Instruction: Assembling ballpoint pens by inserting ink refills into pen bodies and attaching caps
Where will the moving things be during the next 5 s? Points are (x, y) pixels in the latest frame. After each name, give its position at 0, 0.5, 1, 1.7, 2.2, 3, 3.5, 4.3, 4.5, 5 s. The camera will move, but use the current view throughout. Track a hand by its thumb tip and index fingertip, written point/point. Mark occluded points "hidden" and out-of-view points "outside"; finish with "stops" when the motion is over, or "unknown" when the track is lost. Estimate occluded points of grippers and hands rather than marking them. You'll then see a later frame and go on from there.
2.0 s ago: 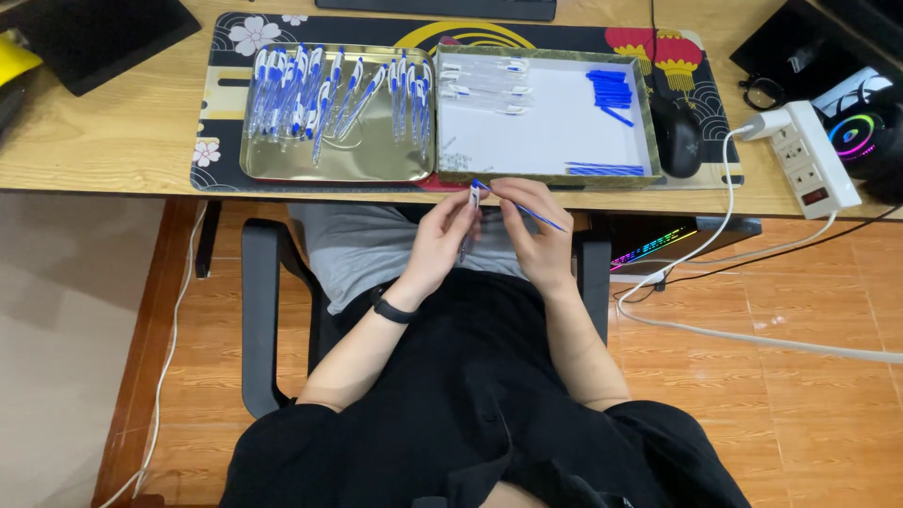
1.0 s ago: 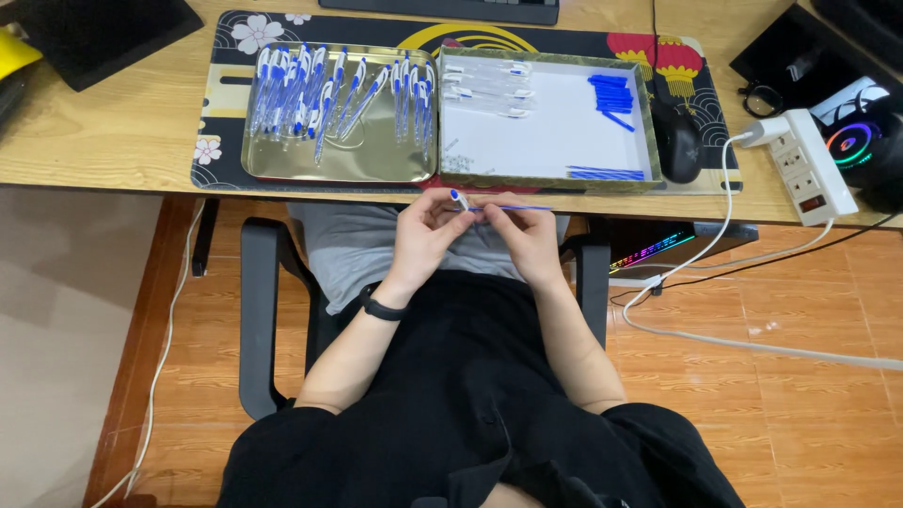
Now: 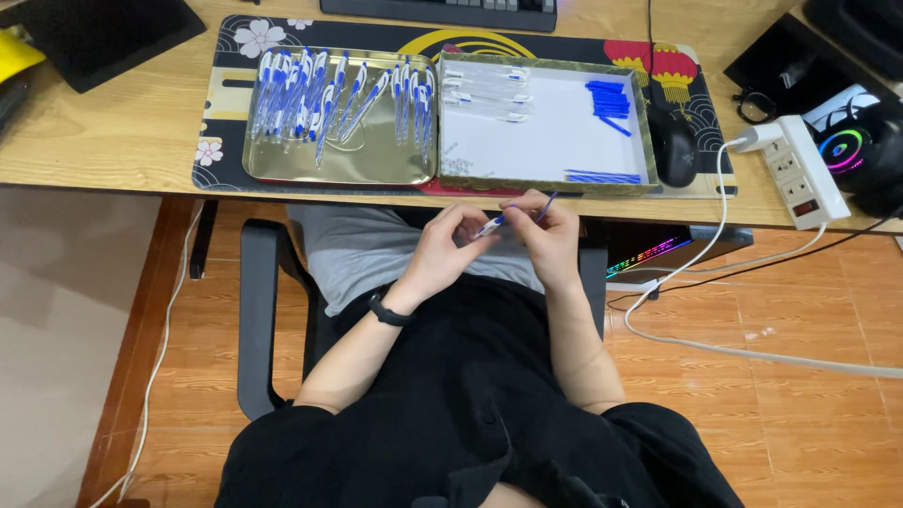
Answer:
blue ink refill: (545, 207) (637, 165) (644, 74) (567, 152) (575, 128) (591, 85) (504, 58) (532, 86) (498, 121) (502, 161)
clear pen body with white clip: (483, 231) (487, 257) (483, 250) (487, 241) (500, 198) (572, 51) (481, 63) hidden hidden hidden
blue pen plunger: (499, 222) (592, 136) (616, 84) hidden hidden hidden hidden hidden hidden hidden
blue ink refill: hidden hidden hidden (490, 248) (495, 198) (485, 175) (464, 162) (457, 155) (454, 154) (465, 174)
left hand: (496, 238)/(490, 222) (503, 249)/(511, 234) (497, 237)/(503, 229) (481, 218)/(481, 189) (449, 196)/(457, 184) (463, 205)/(472, 201) (452, 198)/(460, 193) (450, 196)/(456, 188) (449, 195)/(456, 188) (456, 198)/(467, 186)
right hand: (504, 210)/(503, 205) (599, 161)/(596, 143) (637, 92)/(637, 85) (540, 147)/(532, 148) (512, 201)/(506, 186) (568, 70)/(585, 21) (491, 70)/(494, 57) (497, 110)/(494, 95) (489, 137)/(485, 130) (462, 170)/(455, 161)

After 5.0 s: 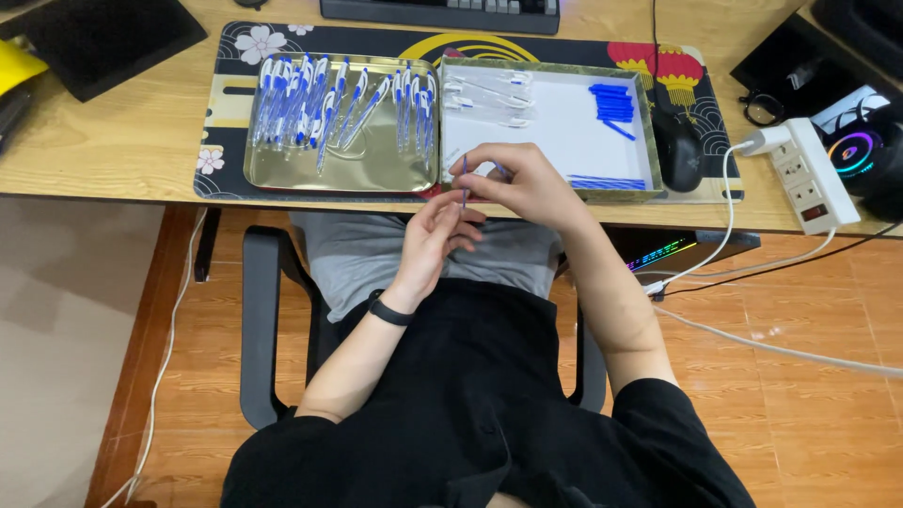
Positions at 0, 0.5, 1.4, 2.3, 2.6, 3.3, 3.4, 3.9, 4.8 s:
blue ink refill: (501, 171) (608, 148) (574, 133) (554, 166) (553, 166) (541, 186) (553, 190) (512, 227) (515, 213)
blue ink refill: (464, 183) (598, 179) hidden hidden hidden hidden hidden hidden hidden
clear pen body with white clip: (326, 133) (326, 133) (326, 133) (325, 123) (471, 174) (466, 224) (462, 223) (464, 213) (465, 211)
blue pen plunger: hidden hidden hidden hidden (504, 145) (486, 201) (478, 188) (436, 180) (456, 194)
left hand: (456, 206)/(467, 193) (465, 212)/(480, 208) (408, 171)/(417, 156) (320, 143)/(316, 148) (434, 202)/(432, 193) (474, 222)/(482, 214) (457, 200)/(480, 206) (459, 206)/(458, 190) (471, 215)/(464, 198)
right hand: (461, 180)/(454, 171) (598, 176)/(594, 171) (572, 148)/(552, 147) (551, 177)/(533, 178) (544, 177)/(538, 145) (524, 196)/(499, 194) (532, 191)/(505, 194) (479, 216)/(469, 207) (484, 212)/(472, 206)

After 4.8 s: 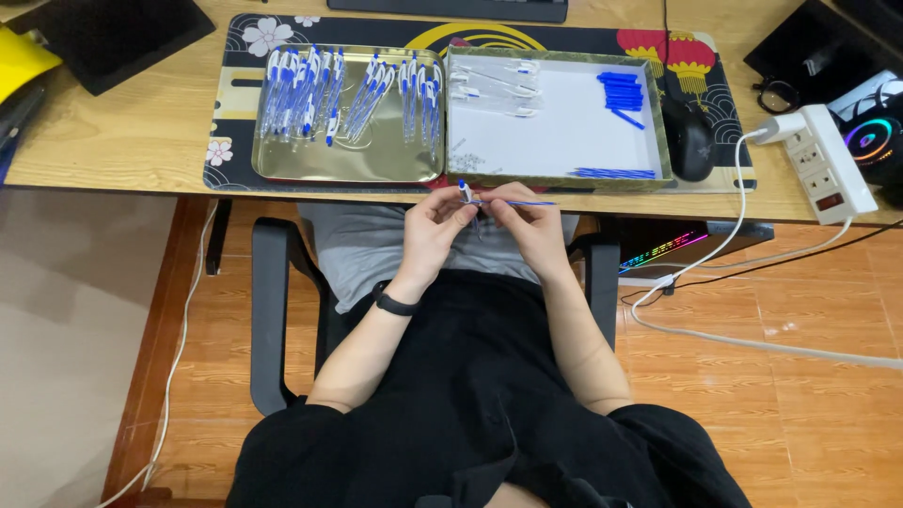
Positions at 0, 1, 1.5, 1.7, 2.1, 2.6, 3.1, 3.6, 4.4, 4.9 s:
blue ink refill: (522, 203) (544, 208) (562, 210) (564, 206) (608, 189) (633, 80) (618, 82) (621, 88) (532, 216) (587, 180)
clear pen body with white clip: (471, 202) (477, 220) (485, 221) (488, 219) (493, 217) (494, 215) (496, 215) (498, 216) (476, 202) (510, 190)
blue pen plunger: (463, 185) (490, 211) (506, 208) (509, 207) (551, 178) (615, 76) (611, 75) (612, 76) hidden hidden
blue ink refill: hidden hidden hidden hidden hidden hidden hidden hidden (481, 206) (501, 193)
left hand: (478, 206)/(471, 189) (495, 219)/(483, 209) (498, 224)/(491, 211) (499, 226)/(492, 213) (500, 229)/(497, 214) (499, 227)/(497, 214) (500, 229)/(499, 218) (500, 229)/(501, 218) (472, 203)/(472, 182) (459, 197)/(474, 200)
right hand: (491, 202)/(479, 196) (495, 202)/(492, 193) (513, 198)/(507, 188) (516, 194)/(509, 188) (561, 174)/(557, 162) (623, 81)/(625, 74) (610, 86)/(611, 80) (616, 93)/(617, 85) (502, 225)/(488, 190) (524, 187)/(533, 171)

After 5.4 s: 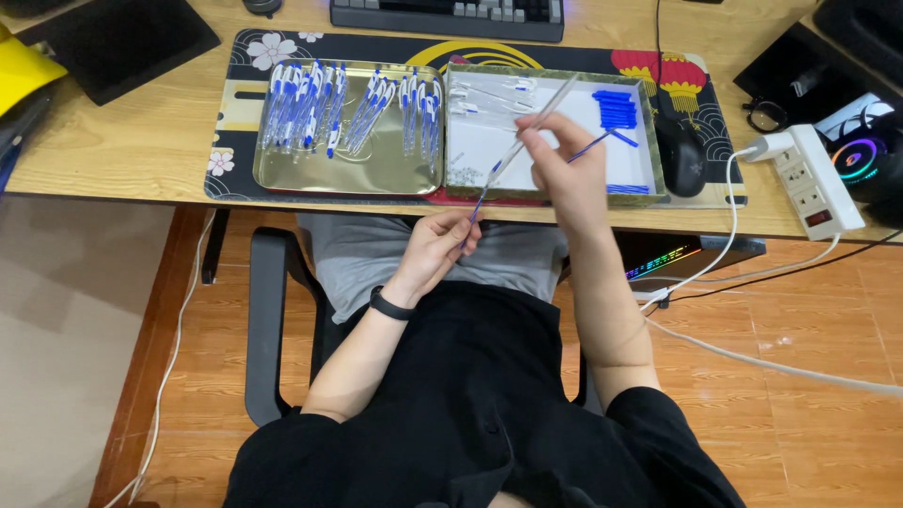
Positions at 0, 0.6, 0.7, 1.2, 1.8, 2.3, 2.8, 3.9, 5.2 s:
blue ink refill: (587, 147) (562, 101) (582, 97) (537, 82) (519, 82) (522, 111) (495, 137) (629, 115) (593, 150)
clear pen body with white clip: (531, 130) (522, 101) (543, 80) (523, 66) hidden hidden hidden hidden hidden
blue ink refill: (483, 195) (474, 198) (472, 197) (469, 194) (467, 188) (462, 191) (457, 184) (630, 151) hidden
left hand: (470, 220)/(479, 213) (469, 218)/(478, 213) (466, 216)/(477, 210) (464, 212)/(476, 206) (464, 210)/(470, 201) (462, 209)/(464, 200) (455, 205)/(458, 196) (451, 202)/(464, 204) (406, 150)/(410, 140)
right hand: (525, 131)/(520, 122) (524, 104)/(521, 104) (543, 85)/(534, 83) (534, 90)/(538, 73) (492, 86)/(502, 116) (485, 134)/(479, 130) (479, 155)/(474, 150) (610, 129)/(608, 129) (579, 156)/(573, 161)

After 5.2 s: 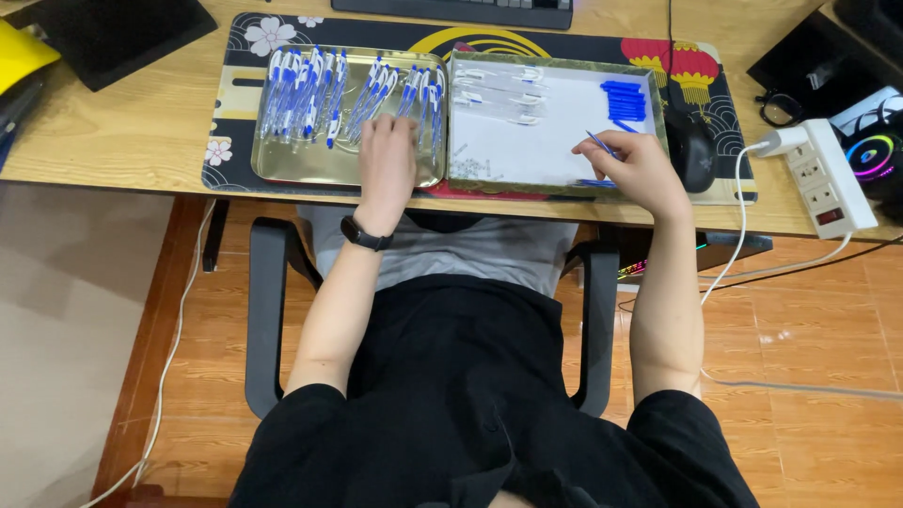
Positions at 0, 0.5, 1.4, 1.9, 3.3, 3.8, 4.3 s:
blue ink refill: (601, 144) (560, 190) (542, 196) (560, 221) (537, 207) (542, 217) (637, 186)
clear pen body with white clip: hidden (391, 113) (490, 227) (467, 219) (461, 203) (479, 231) (478, 214)
blue pen plunger: hidden hidden (501, 205) (476, 185) (457, 184) (500, 215) (587, 170)
left hand: (408, 140)/(412, 130) (392, 146)/(380, 127) (488, 224)/(495, 215) (470, 205)/(481, 196) (468, 212)/(461, 194) (493, 232)/(484, 219) (478, 219)/(488, 214)
right hand: (586, 150)/(580, 156) (540, 193)/(529, 187) (528, 195)/(509, 201) (524, 194)/(514, 185) (517, 199)/(494, 194) (498, 218)/(495, 211) (593, 165)/(591, 160)

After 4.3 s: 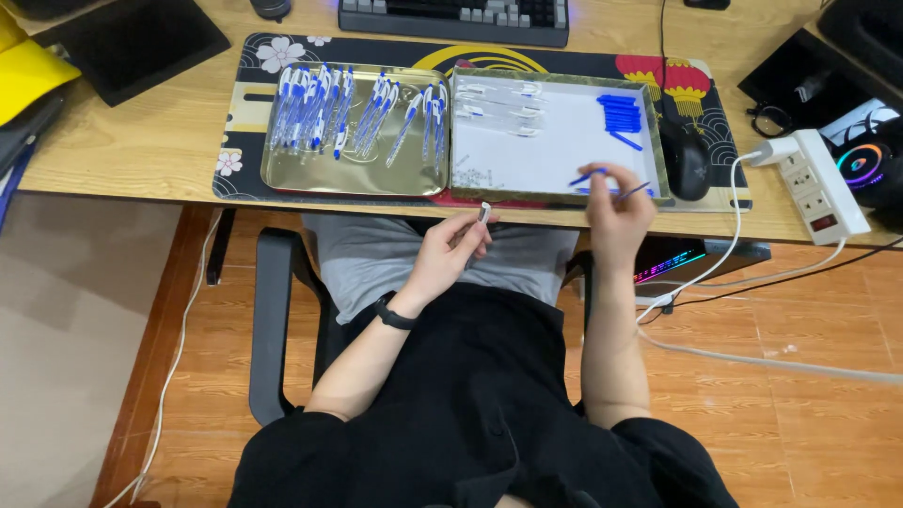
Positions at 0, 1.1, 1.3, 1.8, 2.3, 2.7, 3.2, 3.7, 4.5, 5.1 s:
blue ink refill: (634, 190) (623, 90) (590, 146) (511, 245) (576, 218) (608, 172) (566, 111) (562, 94) (482, 123) (522, 118)
clear pen body with white clip: (481, 220) (489, 219) (492, 221) (475, 223) (522, 215) (569, 153) (529, 87) (528, 79) (484, 117) hidden
blue pen plunger: (586, 176) (613, 98) hidden hidden hidden hidden hidden hidden hidden hidden
blue ink refill: hidden hidden hidden (479, 229) (522, 215) (519, 211) (514, 212) (516, 207) (520, 215) (487, 186)
left hand: (481, 225)/(491, 220) (492, 229)/(495, 206) (488, 227)/(494, 199) (466, 214)/(460, 181) (477, 220)/(485, 205) (502, 242)/(510, 231) (501, 242)/(510, 237) (499, 243)/(508, 237) (501, 244)/(508, 236) (484, 225)/(488, 214)
right hand: (591, 172)/(589, 167) (615, 92)/(617, 95) (561, 151)/(554, 161) (487, 249)/(486, 229) (528, 216)/(528, 203) (551, 169)/(556, 155) (537, 110)/(537, 101) (537, 101)/(534, 107) (494, 143)/(494, 131) (500, 134)/(481, 137)

